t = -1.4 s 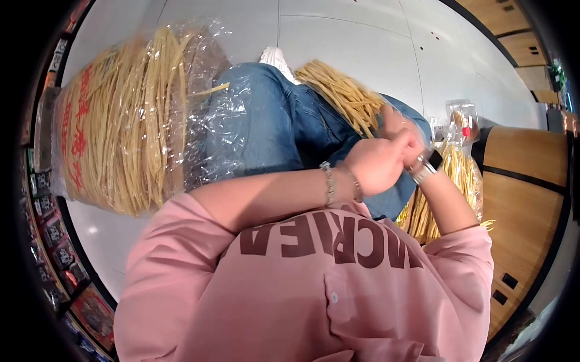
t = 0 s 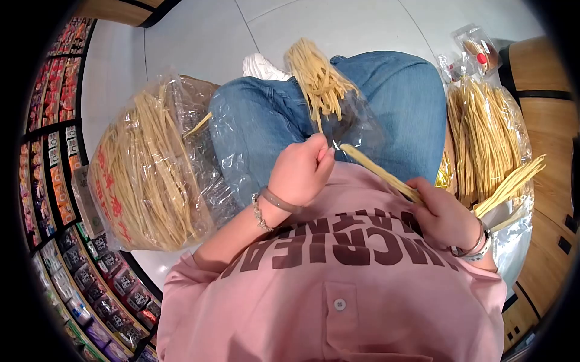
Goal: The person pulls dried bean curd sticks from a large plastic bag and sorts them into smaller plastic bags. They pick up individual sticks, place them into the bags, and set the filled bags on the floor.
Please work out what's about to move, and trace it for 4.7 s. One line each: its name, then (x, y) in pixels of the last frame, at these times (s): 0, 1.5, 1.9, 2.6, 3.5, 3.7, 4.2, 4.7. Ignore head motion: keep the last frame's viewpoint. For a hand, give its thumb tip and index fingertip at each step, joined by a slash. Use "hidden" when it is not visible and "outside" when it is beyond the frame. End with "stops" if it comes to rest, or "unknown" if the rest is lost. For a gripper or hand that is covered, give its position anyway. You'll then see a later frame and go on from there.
small clear bag of bean curd sticks: (331, 95) (340, 109) (340, 112) (343, 112) (335, 107) (331, 105) (312, 109) (254, 85)
long dried bean curd stick: (385, 176) (371, 119) (374, 120) (374, 106) hidden hidden hidden hidden
left hand: (330, 152)/(316, 160) (374, 197)/(365, 198) (374, 197)/(368, 197) (375, 198)/(369, 199) (374, 206)/(363, 205) (377, 202)/(364, 200) (360, 195)/(348, 196) (341, 189)/(328, 193)
right hand: (413, 207)/(410, 189) (401, 181)/(395, 156) (393, 199)/(388, 184) (391, 187)/(382, 167) (361, 139)/(353, 136) (357, 128)/(350, 124) (359, 172)/(341, 148) (227, 132)/(207, 120)

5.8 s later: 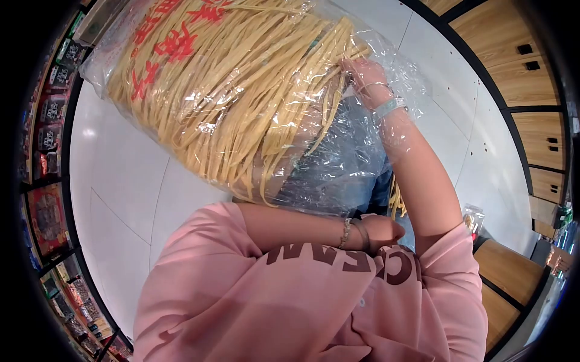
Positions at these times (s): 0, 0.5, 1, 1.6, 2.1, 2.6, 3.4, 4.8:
small clear bag of bean curd sticks: (397, 197) (396, 196) (400, 196) (401, 188) (399, 203) (397, 197) (401, 194) (425, 166)
pair of thin dried bean curd sticks: hidden hidden hidden hidden (273, 136) (310, 125) (350, 111) (379, 117)
left hand: (397, 249)/(388, 242) (395, 249)/(389, 243) (395, 246)/(390, 239) (395, 245)/(390, 238) (398, 247)/(392, 240) (396, 244)/(391, 238) (396, 245)/(389, 238) (402, 236)/(394, 233)
right hand: (341, 60)/(344, 65) (359, 68)/(359, 76) (326, 51)/(317, 27) (332, 64)/(319, 34) (280, 134)/(260, 121) (310, 131)/(288, 122) (350, 119)/(335, 98) (383, 146)/(376, 135)

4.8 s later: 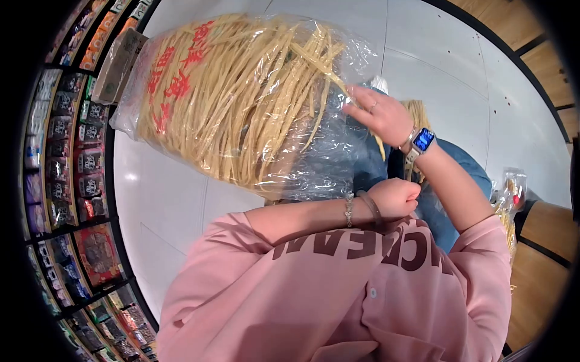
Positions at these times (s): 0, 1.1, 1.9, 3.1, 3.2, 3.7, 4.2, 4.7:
small clear bag of bean curd sticks: (417, 122) (450, 154) (464, 170) (447, 170) (448, 171) (449, 172) (444, 165) (441, 164)
pair of thin dried bean curd sticks: (346, 90) (486, 244) (465, 205) (456, 197) (456, 197) hidden hidden hidden
left hand: (415, 202)/(405, 200) (443, 179)/(428, 181) (462, 200)/(452, 202) (431, 236)/(425, 232) (430, 239)/(425, 234) (432, 245)/(426, 241) (431, 246)/(425, 242) (431, 249)/(422, 244)
right hand: (363, 115)/(348, 106) (531, 295)/(532, 279) (460, 224)/(464, 211) (457, 226)/(448, 217) (457, 227)/(449, 217) (445, 198)/(450, 188) (443, 183)/(445, 175) (436, 192)/(438, 186)

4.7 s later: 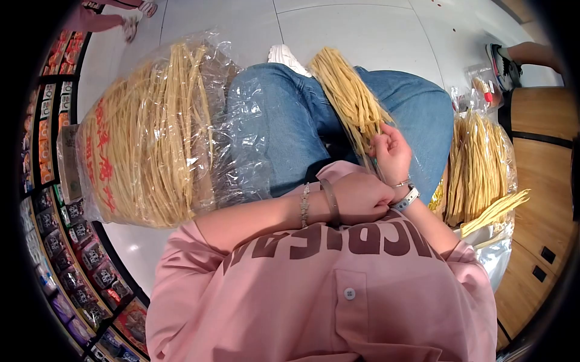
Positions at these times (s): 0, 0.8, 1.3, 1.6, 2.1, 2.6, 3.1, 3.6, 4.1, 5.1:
small clear bag of bean curd sticks: (355, 105) (347, 101) (331, 102) (309, 103) (299, 70) (339, 85) (305, 89) (303, 88) (310, 80) (386, 88)
short dried bean curd stick: hidden hidden hidden hidden hidden hidden hidden (168, 174) (253, 123) hidden
left hand: (387, 207)/(374, 206) (386, 202)/(376, 202) (369, 192)/(357, 193) (357, 187)/(346, 187) (349, 186)/(347, 178) (321, 179)/(325, 168) (342, 180)/(347, 167) (348, 180)/(351, 160) (345, 175)/(332, 179) (414, 95)/(401, 104)
right hand: (376, 135)/(378, 126) (372, 116)/(373, 105) (381, 172)/(370, 147) (312, 122)/(296, 107) (170, 148)/(151, 138) (170, 187)/(169, 186) (177, 178)/(168, 183) (177, 175)/(159, 176) (273, 134)/(243, 131) (382, 103)/(377, 98)

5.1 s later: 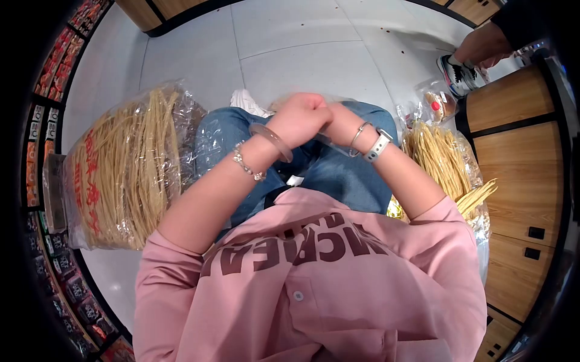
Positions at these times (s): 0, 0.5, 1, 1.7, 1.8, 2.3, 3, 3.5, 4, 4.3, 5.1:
small clear bag of bean curd sticks: (313, 113) (315, 105) (314, 109) (300, 111) (299, 110) (312, 114) (312, 73) (326, 99) (305, 107) (297, 118) (294, 138)
left hand: (329, 113)/(319, 122) (336, 134)/(323, 138) (335, 143)/(325, 147) (336, 155)/(327, 158) (334, 157)/(326, 160) (306, 108)/(293, 116) outside (265, 5)/outside (304, 80)/(306, 63) (284, 79)/(288, 78) (274, 104)/(277, 104)
right hand: (315, 127)/(312, 124) (323, 143)/(325, 141) (315, 141)/(316, 134) (304, 130)/(313, 127) (304, 131)/(315, 128) (316, 134)/(314, 128) (377, 55)/(375, 15) (375, 32)/(357, 35) (349, 49)/(342, 33) (315, 82)/(317, 76) (327, 106)/(325, 109)

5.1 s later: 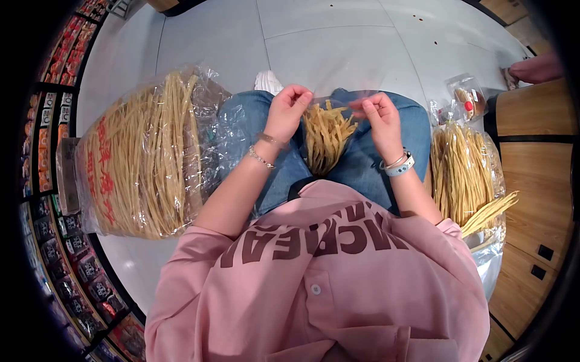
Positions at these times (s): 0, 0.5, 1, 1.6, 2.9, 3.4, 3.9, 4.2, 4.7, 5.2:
small clear bag of bean curd sticks: (327, 133) (332, 139) (320, 157) (323, 152) (335, 154) (333, 142) (337, 156) (358, 174) (373, 179) (371, 170)
left hand: (307, 93)/(310, 93) (315, 91)/(312, 94) (330, 105)/(337, 100) (319, 105)/(332, 122) (347, 128)/(349, 123) (340, 112)/(341, 115) (355, 133)/(357, 134) (374, 161)/(385, 147) (376, 177)/(395, 163) (354, 189)/(385, 153)
right hand: (365, 102)/(363, 104) (355, 122)/(347, 106) (340, 152)/(334, 151) (360, 130)/(359, 127) (362, 124)/(350, 122) (374, 136)/(378, 108) (362, 154)/(349, 122) (382, 182)/(393, 165) (383, 193)/(398, 185) (388, 180)/(393, 204)

